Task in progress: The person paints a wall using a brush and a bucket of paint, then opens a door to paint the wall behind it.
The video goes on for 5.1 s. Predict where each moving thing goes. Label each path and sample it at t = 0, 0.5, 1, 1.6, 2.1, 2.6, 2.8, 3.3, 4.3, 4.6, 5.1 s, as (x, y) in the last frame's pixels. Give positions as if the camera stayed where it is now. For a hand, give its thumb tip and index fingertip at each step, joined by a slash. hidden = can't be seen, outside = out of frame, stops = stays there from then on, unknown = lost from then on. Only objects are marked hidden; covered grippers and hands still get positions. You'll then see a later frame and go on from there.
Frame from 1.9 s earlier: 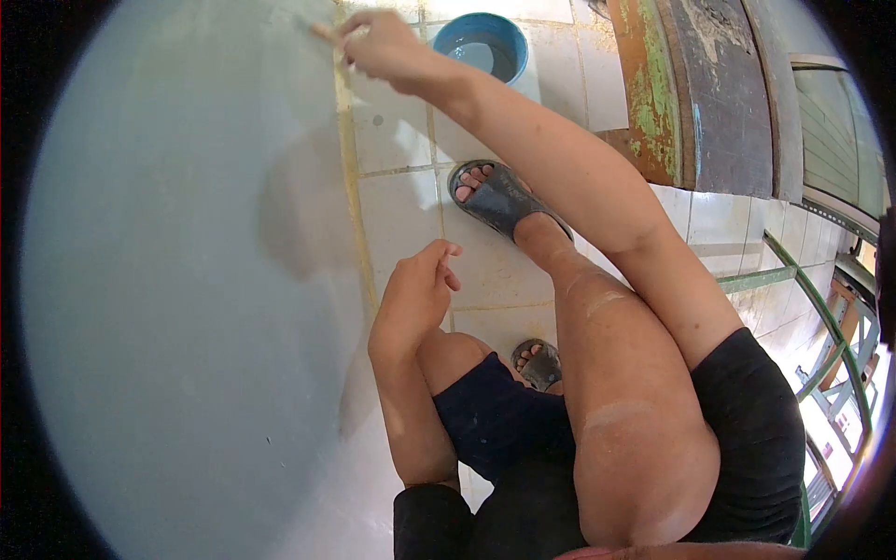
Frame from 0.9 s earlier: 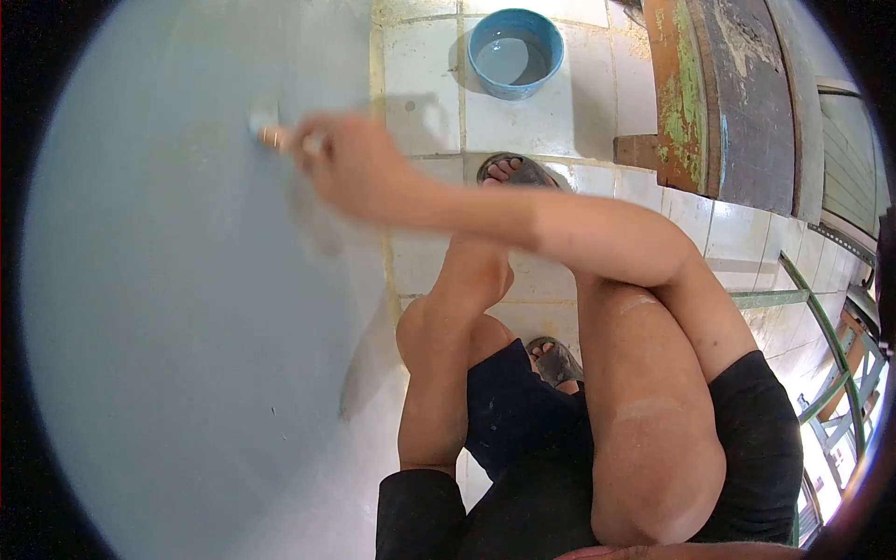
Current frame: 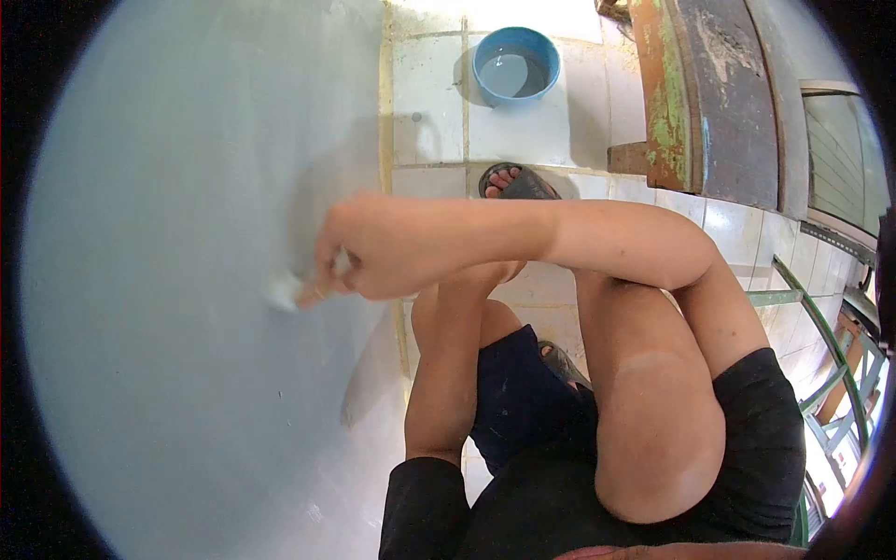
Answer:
paintbrush with red-tipped wooden handle: (316, 290) (350, 278) (383, 266) (615, 40) (524, 70) (536, 75) (537, 66) stops
left hand: (513, 233)/(518, 199) (495, 224)/(504, 204) (532, 200)/(524, 169) (496, 161)/(476, 153) (508, 173)/(495, 165) (504, 182)/(494, 179) (504, 183)/(495, 179) (480, 195)/(488, 172) (482, 171)/(484, 157) (479, 231)/(480, 226) (478, 483)/(471, 429)
right hand: (346, 281)/(332, 286) (339, 29)/(340, 21) (409, 280)/(387, 276) (642, 59)/(646, 46) (536, 66)/(534, 64) (553, 56)/(550, 48) (581, 52)/(581, 39) (684, 150)/(688, 95) (704, 130)/(704, 90) (702, 134)/(703, 99) (780, 279)/(762, 282)

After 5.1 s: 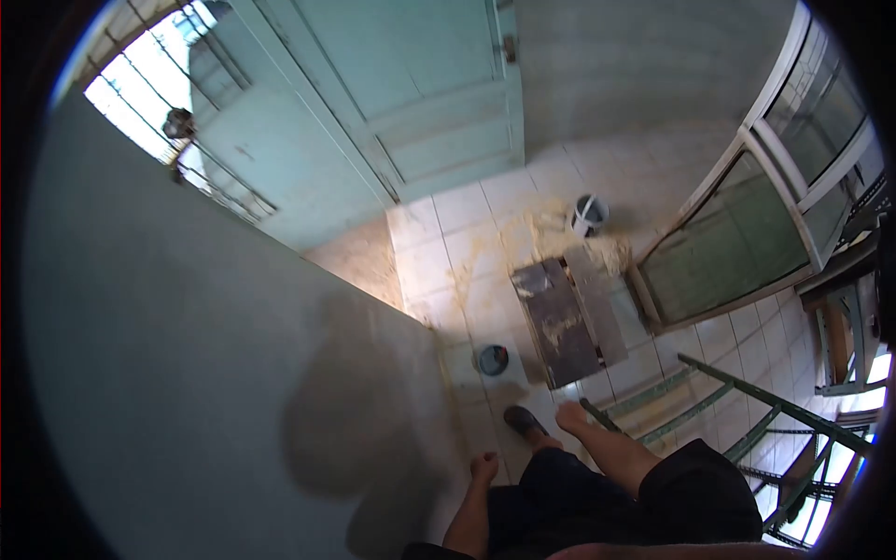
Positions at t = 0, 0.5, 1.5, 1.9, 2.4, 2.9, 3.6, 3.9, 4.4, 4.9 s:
left hand: (496, 456)/(495, 454) (505, 478)/(502, 474) (503, 458)/(498, 456) (544, 422)/(533, 421) (556, 427)/(536, 424) (560, 426)/(544, 421) (574, 459)/(559, 456) (580, 464)/(565, 461) (588, 470)/(571, 466) (554, 452)/(539, 435)
right hand: (556, 413)/(561, 413) (611, 439)/(620, 430) (609, 394)/(610, 386) (536, 449)/(526, 439) (542, 440)/(522, 415) (547, 446)/(528, 418) (545, 461)/(524, 433) (551, 469)/(529, 433) (550, 473)/(532, 442) (527, 454)/(523, 432)

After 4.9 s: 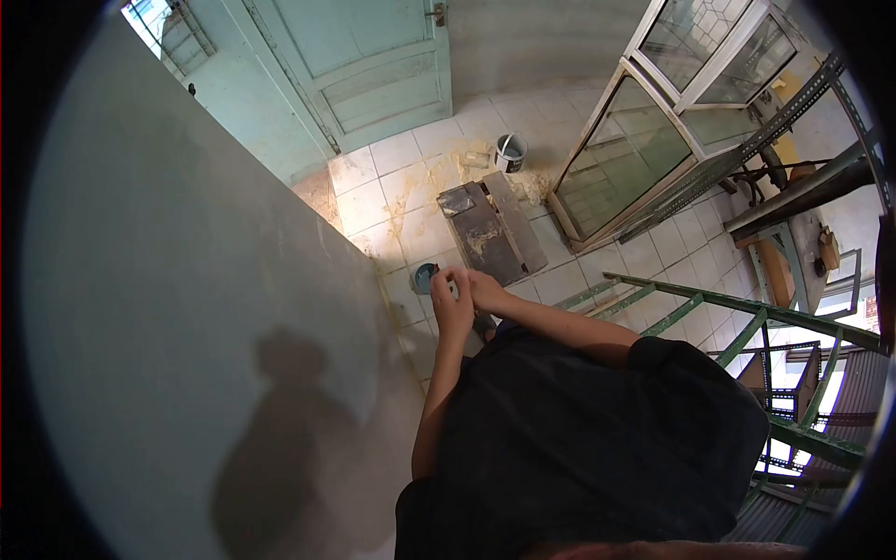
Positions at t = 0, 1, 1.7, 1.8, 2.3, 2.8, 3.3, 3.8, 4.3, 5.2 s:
paintbrush with red-tipped wooden handle: (433, 270) (433, 270) (433, 270) (433, 270) (433, 270) (433, 270) (432, 271) (428, 227) (433, 144) (427, 48)
small blue paint bucket: (424, 279) (424, 279) (424, 279) (424, 279) (424, 279) (424, 279) (427, 279) (417, 240) (413, 156) (410, 55)
left hand: (466, 272)/(455, 268) (442, 305)/(450, 306) (411, 287)/(418, 292) (407, 280)/(413, 284) (403, 276)/(403, 277) (402, 274)/(407, 284) (407, 275)/(416, 281) (389, 241)/(401, 242) (390, 164)/(405, 162) (400, 59)/(408, 60)
right hand: (448, 290)/(445, 281) (553, 312)/(555, 310) (540, 297)/(547, 301) (542, 295)/(545, 298) (487, 280)/(483, 280) (445, 273)/(446, 271) (435, 271)/(436, 269) (432, 226)/(432, 225) (430, 128)/(430, 130) (425, 36)/(429, 49)

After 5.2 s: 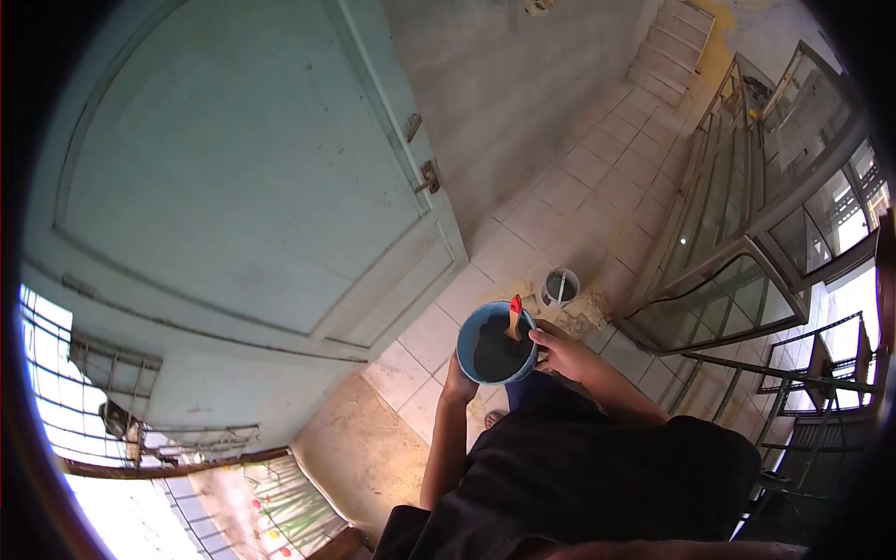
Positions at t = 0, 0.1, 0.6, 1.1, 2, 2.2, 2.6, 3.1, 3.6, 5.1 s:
paintbrush with red-tipped wooden handle: (514, 319) (512, 295) (536, 200) (528, 155) (486, 112) (475, 111) (464, 110) (458, 116) (455, 127) (438, 118)
small blue paint bucket: (497, 343) (493, 317) (514, 210) (507, 160) (481, 123) (472, 122) (464, 121) (465, 127) (465, 135) (445, 125)
pale green wooden door: (252, 189) (252, 189) (252, 189) (252, 189) (252, 189) (279, 101) (289, 113) (325, 125) (362, 163) (261, 215)
left hand: (479, 349)/(481, 332) (472, 318)/(478, 302) (447, 181)/(439, 183) (419, 130)/(405, 120) (422, 118)/(419, 120) (421, 118)/(421, 122) (426, 122)/(428, 128) (453, 146)/(458, 150) (493, 185)/(493, 185) (494, 246)/(507, 265)
right hand: (531, 334)/(522, 325) (528, 303)/(521, 297) (543, 208)/(535, 209) (532, 152)/(526, 169) (498, 107)/(488, 114) (488, 105)/(478, 115) (477, 102)/(466, 116) (471, 105)/(462, 124) (464, 111)/(456, 136) (444, 107)/(438, 128)

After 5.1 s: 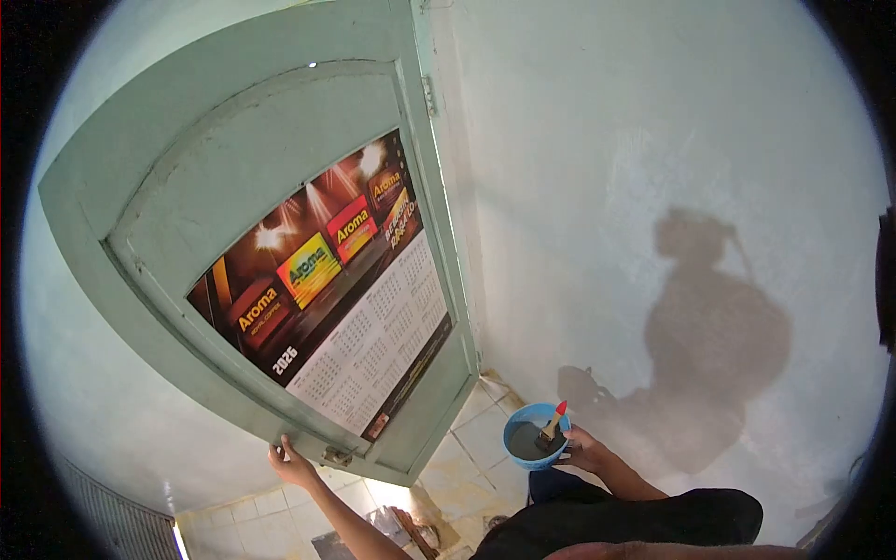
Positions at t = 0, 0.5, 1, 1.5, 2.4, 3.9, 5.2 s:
paintbrush with red-tipped wooden handle: (553, 424) (537, 354) (536, 327) (530, 321) (544, 316) (528, 310) (526, 302)
small blue paint bucket: (536, 435) (526, 367) (525, 340) (519, 332) (535, 328) (521, 323) (521, 310)
pale green wooden door: (308, 266) (309, 276) (316, 270) (311, 257) (309, 258) (339, 304) (339, 304)
left hand: (283, 437)/(272, 441) (281, 435)/(278, 451) (298, 421)/(298, 435) (319, 401)/(313, 412) (321, 397)/(311, 411) (489, 338)/(510, 339) (495, 321)/(517, 312)
right hand: (565, 431)/(553, 425) (549, 356)/(537, 357) (549, 327)/(536, 335) (544, 320)/(530, 327) (558, 313)/(545, 321) (543, 301)/(528, 314) (543, 287)/(534, 294)

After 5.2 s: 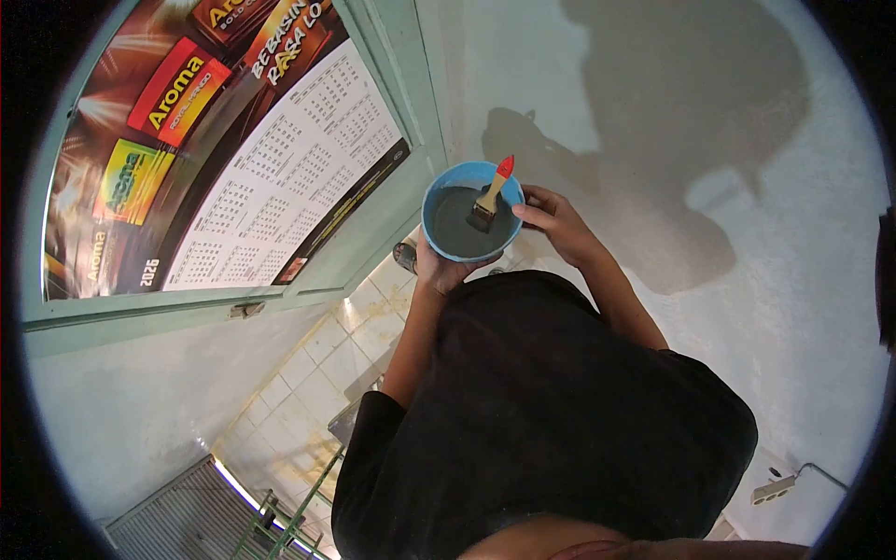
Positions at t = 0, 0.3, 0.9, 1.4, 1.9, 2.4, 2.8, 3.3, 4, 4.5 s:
paintbrush with red-tipped wooden handle: (491, 195) (491, 203) (495, 210) (496, 185) (493, 171) (497, 178) (503, 177) (513, 173) (518, 164) (504, 53)
small blue paint bucket: (472, 213) (474, 222) (478, 216) (479, 201) (477, 198) (478, 199) (480, 198) (480, 199) (474, 197) (465, 189)
left hand: (428, 211)/(474, 200) (425, 223)/(466, 209) (424, 216)/(463, 199) (423, 200)/(466, 187) (418, 197)/(459, 185) (417, 197)/(461, 185) (420, 198)/(464, 184) (419, 201)/(462, 190) (418, 196)/(463, 183) (412, 191)/(460, 177)
right hand: (516, 207)/(506, 194) (501, 196)/(502, 177) (490, 218)/(503, 207) (490, 189)/(503, 188) (492, 175)/(504, 174) (498, 184)/(505, 180) (503, 178)/(511, 177) (534, 149)/(533, 163) (554, 165)/(546, 173) (532, 73)/(515, 64)

